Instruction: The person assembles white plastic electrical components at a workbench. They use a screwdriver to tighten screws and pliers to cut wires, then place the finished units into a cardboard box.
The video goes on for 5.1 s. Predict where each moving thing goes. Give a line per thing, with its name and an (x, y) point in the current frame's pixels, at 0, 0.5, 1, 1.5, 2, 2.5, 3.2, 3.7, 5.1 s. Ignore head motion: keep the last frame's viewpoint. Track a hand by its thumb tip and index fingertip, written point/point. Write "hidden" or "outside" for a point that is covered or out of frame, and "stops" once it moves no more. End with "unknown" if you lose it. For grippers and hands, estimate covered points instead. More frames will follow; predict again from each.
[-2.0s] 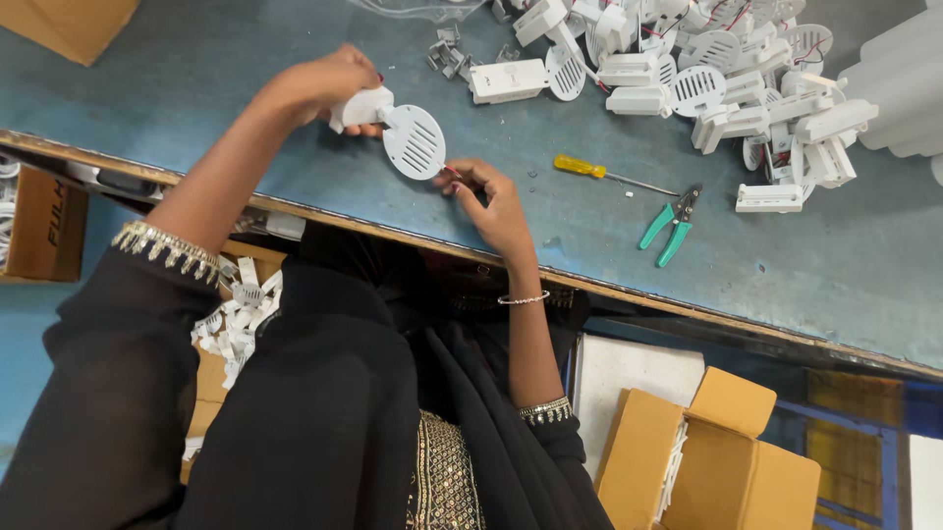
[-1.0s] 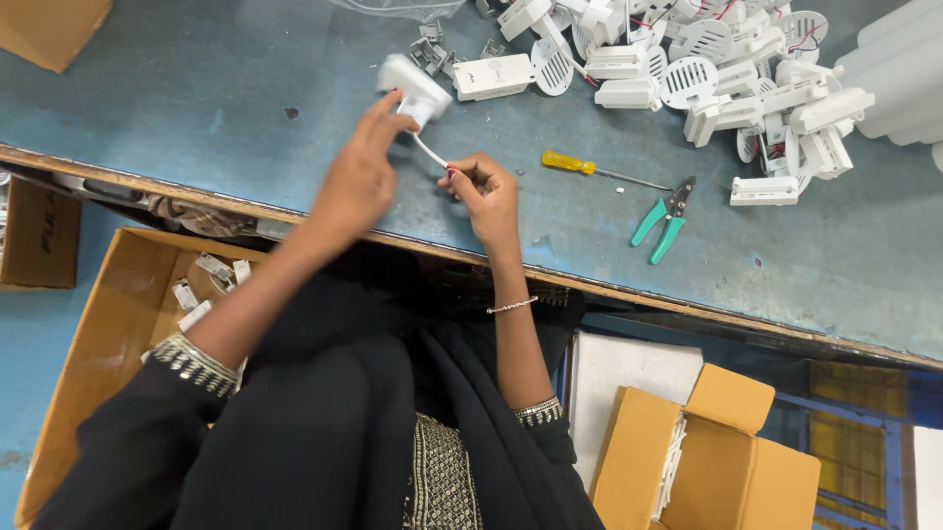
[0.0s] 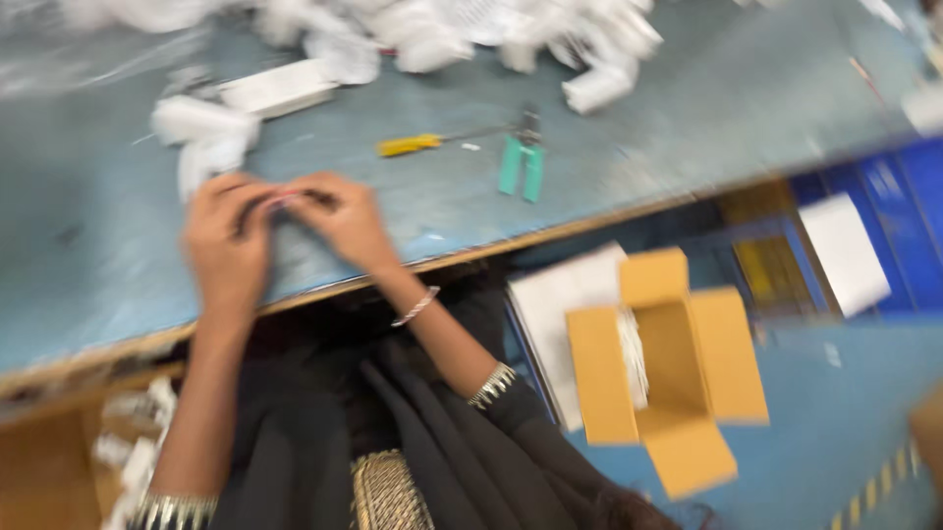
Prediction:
white lamp fitting with round slotted plate and wires: (209, 140) (281, 150) (255, 156) (244, 147) (225, 142) (229, 161) (221, 156) (233, 163) (255, 172)
white rectangular LED driver box: (277, 88) (277, 88) (277, 88) (277, 88) (277, 88) (277, 88) (344, 120) (390, 190) (348, 241)
yellow-handled screwdriver: (438, 140) (438, 140) (438, 140) (438, 140) (438, 140) (438, 140) (438, 140) (438, 140) (435, 170)
left hand: (269, 200)/(269, 196) (286, 213)/(291, 210) (294, 217)/(280, 216) (275, 200)/(270, 203) (265, 200)/(257, 198) (288, 221)/(271, 212) (267, 210)/(264, 208) (283, 217)/(277, 213) (301, 229)/(299, 224)
right hand: (289, 201)/(286, 191) (299, 208)/(295, 211) (306, 209)/(298, 207) (300, 213)/(290, 203) (288, 201)/(286, 204) (298, 206)/(298, 206) (346, 151)/(340, 100) (395, 215)/(394, 166) (503, 123)/(456, 189)

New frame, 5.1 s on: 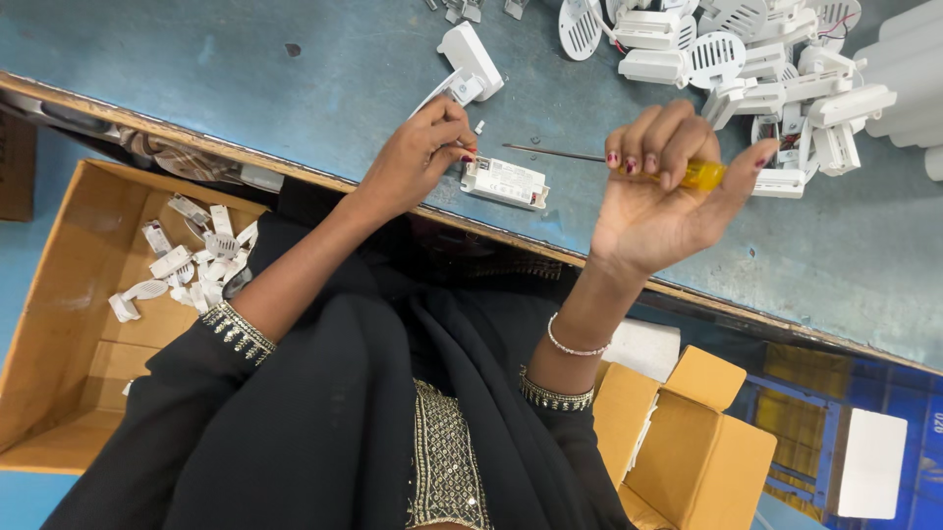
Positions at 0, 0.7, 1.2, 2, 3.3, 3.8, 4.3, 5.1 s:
white lamp fitting with round slotted plate and wires: (463, 77) (467, 81) (469, 80) (470, 81) (498, 90) stops
yellow-handled screwdriver: (634, 165) (604, 177) (585, 176) (576, 168) (596, 167) (589, 161) (589, 161) (574, 144)
right hand: (781, 160)/(668, 195) (697, 153)/(645, 193) (675, 151)/(629, 195) (658, 127)/(622, 182) (694, 132)/(649, 177) (673, 125)/(637, 175) (675, 126)/(641, 175) (660, 91)/(624, 145)

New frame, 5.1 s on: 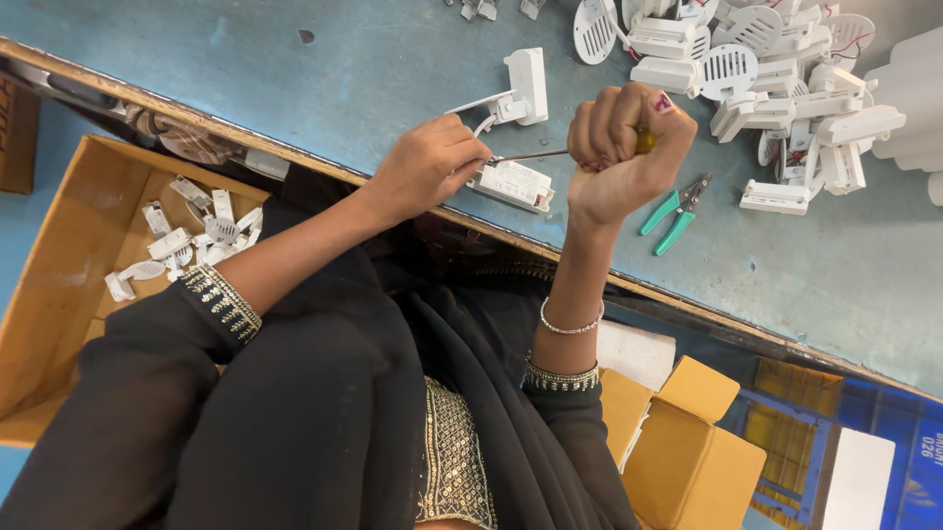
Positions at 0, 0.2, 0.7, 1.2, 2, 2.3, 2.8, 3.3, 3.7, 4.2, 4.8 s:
white lamp fitting with round slotted plate and wires: (513, 97) (511, 97) (518, 98) (522, 95) (529, 95) (528, 94) (523, 95) (513, 90) (511, 87) (517, 88) (525, 83)
left hand: (480, 165)/(482, 157) (481, 162)/(481, 154) (488, 160)/(484, 152) (488, 156)/(486, 145) (494, 158)/(490, 156) (488, 163)/(488, 150) (493, 157)/(496, 143) (487, 159)/(491, 153) (483, 160)/(486, 155) (491, 161)/(494, 152) (490, 156)/(493, 146)
right hand: (673, 100)/(635, 153) (671, 100)/(633, 151) (678, 102)/(636, 152) (676, 108)/(633, 160) (684, 111)/(633, 159) stops

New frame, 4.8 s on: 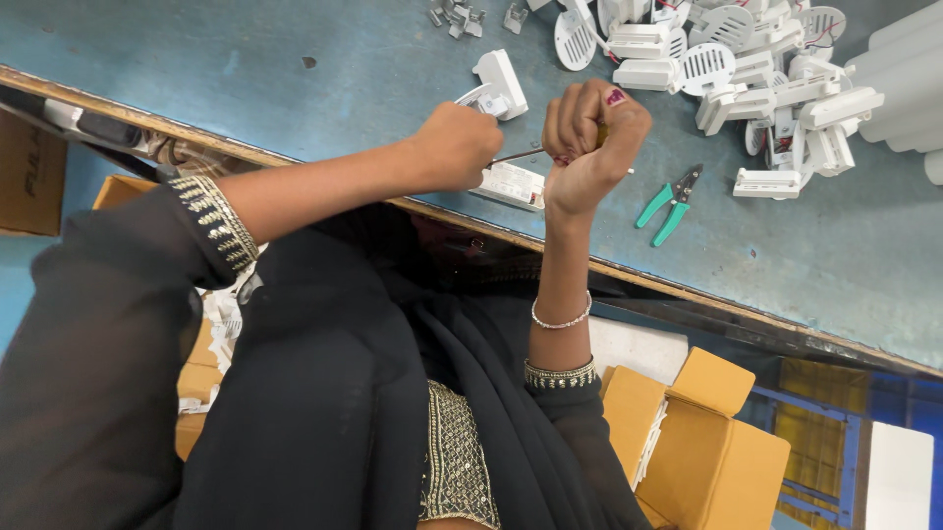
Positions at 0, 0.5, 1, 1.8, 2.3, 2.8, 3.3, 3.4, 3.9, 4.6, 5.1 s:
white lamp fitting with round slotted plate and wires: (494, 93) (487, 89) (477, 81) (473, 80) (464, 76) (469, 83) (454, 74) (452, 70) (453, 70) (449, 84) (453, 93)
yellow-handled screwdriver: hidden hidden hidden (514, 270) (533, 308) (460, 335) (481, 328) (482, 333) (519, 306) (418, 298) (336, 242)
left hand: (469, 165)/(470, 155) (474, 166)/(478, 159) (469, 158)/(472, 150) (477, 165)/(479, 158) (462, 151)/(464, 140) (469, 145)/(474, 127) (473, 144)/(475, 129) (472, 141)/(475, 126) (467, 148)/(478, 122) (455, 154)/(461, 142) (454, 161)/(452, 165)
right hand: (634, 95)/(594, 146) (631, 89)/(598, 139) (645, 94)/(606, 142) (657, 93)/(618, 142) (708, 116)/(662, 157) (674, 105)/(636, 148) (707, 101)/(665, 147) (712, 105)/(667, 150) (767, 116)/(716, 159) (686, 121)/(647, 171) (622, 95)/(598, 143)

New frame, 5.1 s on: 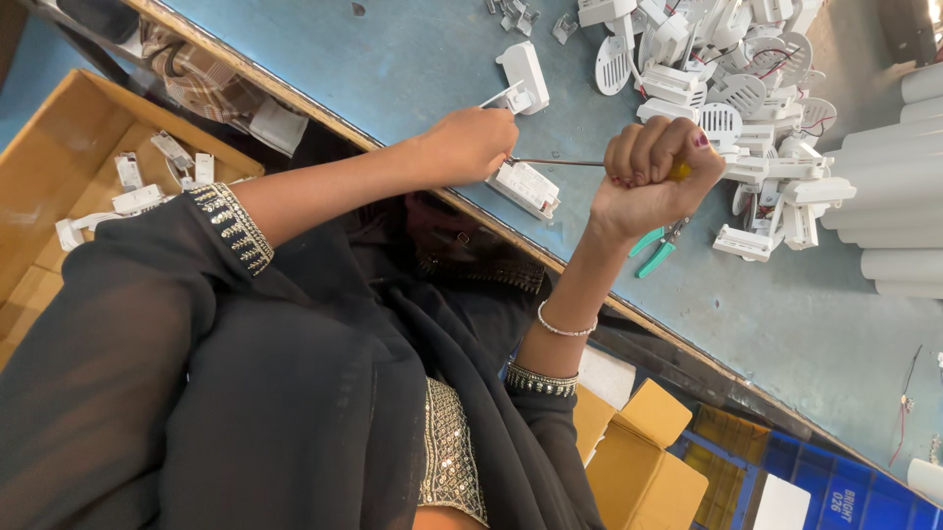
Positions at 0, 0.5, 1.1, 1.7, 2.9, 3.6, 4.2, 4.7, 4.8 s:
white rectangular LED driver box: (525, 188) (525, 188) (525, 188) (525, 188) (525, 188) (525, 188) (525, 188) (499, 188) (499, 189)
yellow-handled screwdriver: (613, 165) (615, 161) (621, 158) (591, 173) (607, 188) stops
small grey plastic terminal cover: (566, 28) (566, 28) (566, 28) (566, 28) (567, 141) (566, 148) (518, 169) (506, 173) (507, 173)
left hand: (498, 152)/(494, 155) (494, 160)/(495, 153) (501, 160)/(504, 158) (483, 159)/(499, 148) (470, 160)/(495, 148) stops
right hand: (706, 137)/(664, 174) (708, 138)/(666, 176) (709, 137)/(666, 175) (580, 161)/(586, 179) (579, 132)/(564, 125) (558, 154)/(562, 129) (508, 177)/(515, 152) (499, 180)/(507, 155) (501, 181)/(507, 153)

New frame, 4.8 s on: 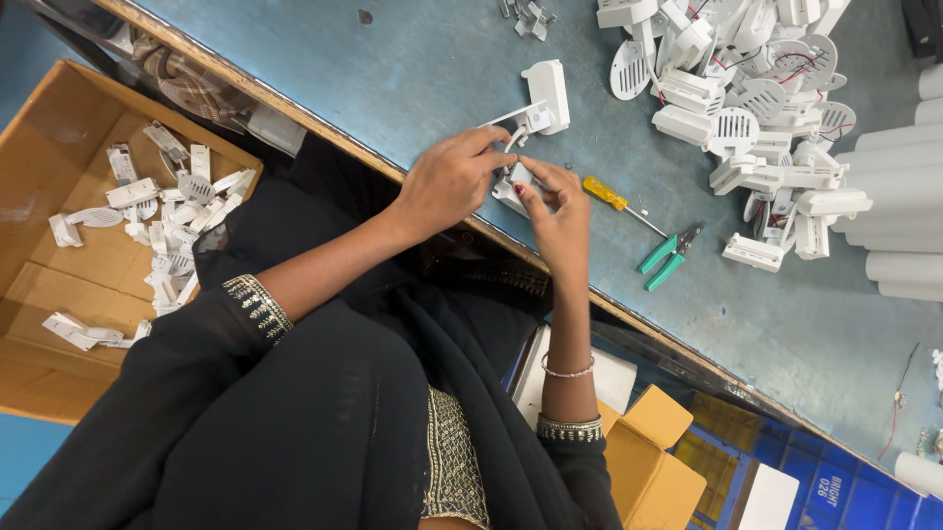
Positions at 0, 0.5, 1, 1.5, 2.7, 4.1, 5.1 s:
white lamp fitting with round slotted plate and wires: (538, 107) (537, 109) (538, 110) (540, 107) (560, 127) (557, 140) (564, 129)
white rectangular LED driver box: (511, 191) (520, 193) (527, 192) (513, 181) (548, 210) (542, 202) (556, 213)
small grey plastic terminal cover: (520, 175) (530, 165) (547, 159) (525, 158) (550, 196) (545, 192) (556, 195)
left hand: (489, 163)/(508, 155) (489, 165)/(505, 156) (491, 164)/(507, 156) (492, 162)/(508, 154) (516, 199)/(517, 177) (506, 200)/(513, 182) (523, 188)/(526, 165)
right hand: (515, 186)/(522, 157) (532, 182)/(536, 154) (546, 185)/(551, 156) (515, 187)/(520, 160) (520, 207)/(545, 189) (519, 214)/(536, 185) (530, 219)/(562, 195)

